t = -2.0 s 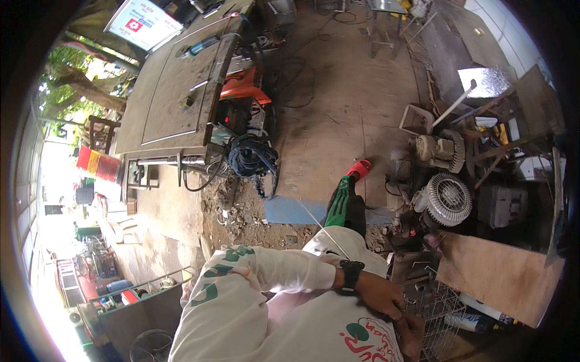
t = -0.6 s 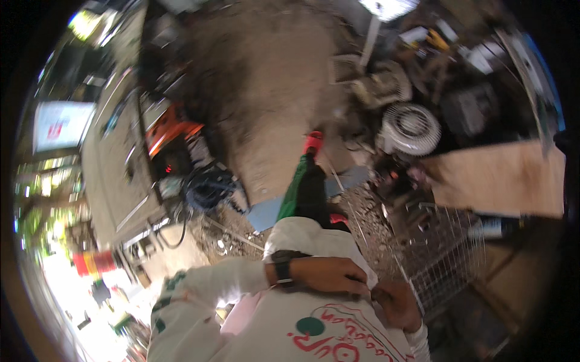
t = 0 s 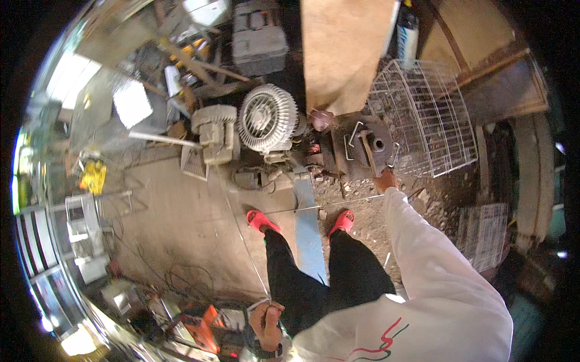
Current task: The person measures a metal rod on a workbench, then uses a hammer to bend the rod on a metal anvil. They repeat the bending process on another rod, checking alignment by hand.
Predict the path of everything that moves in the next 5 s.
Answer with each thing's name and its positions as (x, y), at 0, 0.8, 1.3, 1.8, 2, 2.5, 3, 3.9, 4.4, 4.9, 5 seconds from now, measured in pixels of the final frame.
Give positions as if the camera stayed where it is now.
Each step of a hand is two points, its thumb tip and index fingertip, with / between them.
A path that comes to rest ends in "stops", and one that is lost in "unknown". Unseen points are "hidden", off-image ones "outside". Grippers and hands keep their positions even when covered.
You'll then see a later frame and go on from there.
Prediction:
long thin metal rod: (246, 249) (353, 156) (351, 132) (355, 134) (356, 131) (359, 128) (358, 119) (355, 129) stops
ball-peen hammer with wooden handle: (369, 155) (386, 204) (398, 201) (398, 198) (399, 193) (395, 179) (387, 180) (368, 166) (366, 168) (374, 161) (372, 164)
left hand: (270, 308)/(278, 310) (352, 182)/(354, 186) (356, 185)/(356, 190) (351, 184)/(350, 190) (340, 173)/(339, 179) (350, 164)/(350, 168) (347, 152)/(346, 161) (346, 154)/(339, 158) stops
right hand: (371, 179)/(381, 172) (389, 219)/(390, 227) (387, 214)/(387, 218) (387, 210)/(386, 216) (387, 205)/(386, 212) (383, 190)/(381, 196) (383, 193)/(380, 197) (370, 182)/(373, 185) stops

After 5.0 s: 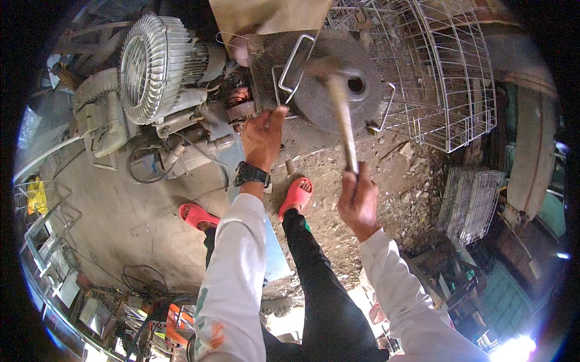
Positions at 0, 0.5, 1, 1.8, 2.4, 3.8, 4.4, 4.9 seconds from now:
long thin metal rod: (310, 56) (315, 63) (328, 74) (327, 79) (330, 79) (323, 78) (326, 66) (329, 72)
ball-peen hammer with wooden handle: (343, 113) (372, 118) (347, 141) (371, 140) (354, 147) (369, 158) (353, 167) (348, 148)
left hand: (284, 108)/(276, 121) (304, 123)/(311, 145) (312, 135)/(321, 144) (313, 135)/(317, 136) (315, 138)/(317, 139) (308, 142)/(313, 149) (297, 149)/(301, 159) (310, 130)/(313, 141)
right hand: (344, 169)/(348, 172) (373, 175)/(369, 184) (362, 190)/(365, 193) (368, 199)/(367, 199) (360, 196)/(361, 194) (362, 209)/(362, 207) (357, 212)/(360, 207) (355, 197)/(356, 198)

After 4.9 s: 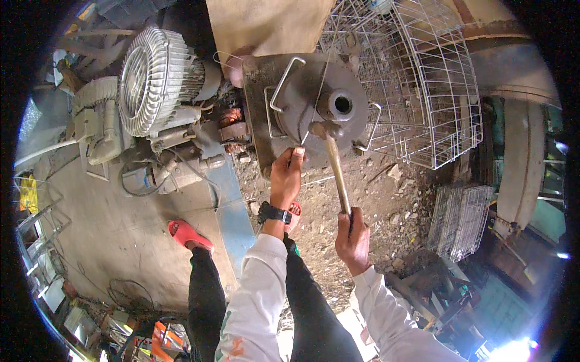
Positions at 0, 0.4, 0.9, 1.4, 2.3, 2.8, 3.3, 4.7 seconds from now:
long thin metal rod: (319, 93) (322, 92) (319, 94) (316, 88) (307, 87) (307, 86) (315, 86) (317, 90)
ball-peen hammer with wooden handle: (336, 167) (361, 171) (338, 161) (367, 158) (375, 145) (366, 153) (349, 145) (350, 163)
left hand: (300, 149)/(302, 160) (302, 149)/(302, 164) (299, 149)/(299, 164) (301, 147)/(300, 162) (287, 139)/(293, 155) (289, 138)/(294, 156) (298, 140)/(302, 152) (298, 140)/(300, 156)
right hand: (343, 215)/(345, 216) (349, 218)/(352, 213) (343, 210)/(347, 210) (354, 214)/(356, 210) (359, 201)/(359, 199) (346, 201)/(351, 197) (351, 201)/(354, 206) (345, 211)/(351, 205)

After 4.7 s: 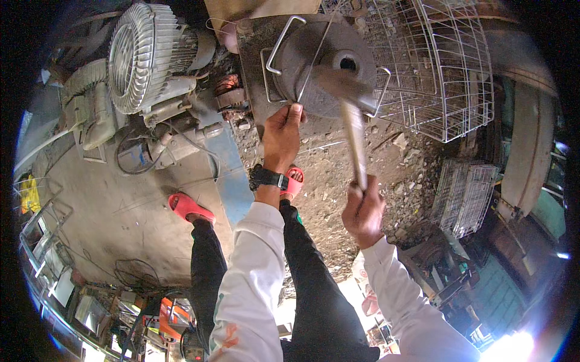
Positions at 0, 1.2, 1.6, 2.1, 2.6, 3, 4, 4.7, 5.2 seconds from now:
ball-peen hammer with wooden handle: (354, 130) (336, 126) (341, 116) (333, 108) (372, 121) (369, 120) (335, 106) (334, 116) (340, 121)
right hand: (349, 182)/(356, 175) (347, 176)/(353, 175) (349, 174)/(355, 179) (340, 161)/(348, 163) (356, 182)/(360, 178) (356, 180)/(360, 175) (347, 163)/(352, 163) (346, 166)/(353, 168) (343, 171)/(351, 171)

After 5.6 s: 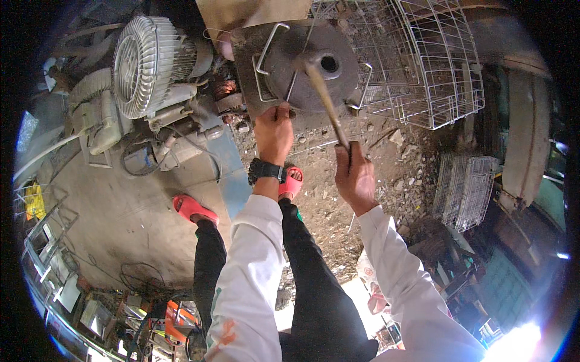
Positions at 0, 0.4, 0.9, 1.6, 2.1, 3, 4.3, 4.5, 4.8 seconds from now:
ball-peen hammer with wooden handle: (325, 100) (331, 93) (336, 97) (324, 94) (343, 106) (325, 106) hidden hidden hidden
right hand: (338, 150)/(345, 149) (336, 142)/(344, 142) (342, 150)/(346, 150) (329, 145)/(337, 148) (340, 157)/(348, 159) (334, 148)/(342, 149) (522, 306)/(494, 250) unknown

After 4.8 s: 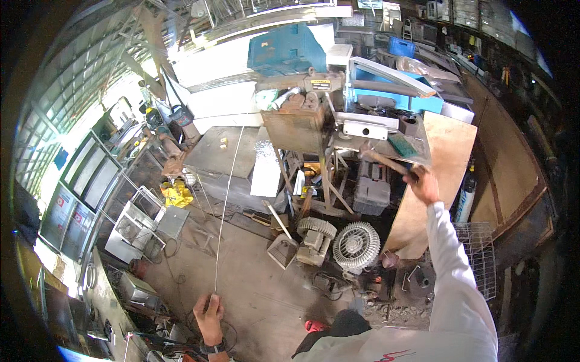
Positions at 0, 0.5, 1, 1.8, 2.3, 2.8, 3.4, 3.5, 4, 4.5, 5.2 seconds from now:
long thin metal rod: (224, 208) (204, 257) (256, 313) outside outside (171, 360) (161, 349) (162, 348) (162, 346) (165, 351) (176, 351)
ball-peen hammer with wooden handle: (388, 163) (385, 138) hidden hidden hidden hidden hidden hidden hidden hidden hidden
left hand: (212, 295)/(217, 302) (208, 334)/(213, 339) (245, 332)/(240, 334) outside outside outside (159, 354)/(155, 353) (158, 353)/(155, 352) (158, 352)/(153, 347) (158, 356)/(155, 352) (171, 356)/(168, 353)
right hand: (404, 178)/(410, 173) (391, 139)/(396, 131) (281, 292)/(272, 281) (189, 358)/(194, 359) outside (181, 360)/(183, 355) (174, 347)/(175, 348) (174, 346)/(175, 346) (176, 342)/(170, 338) (177, 348)/(173, 346) (196, 344)/(191, 341)

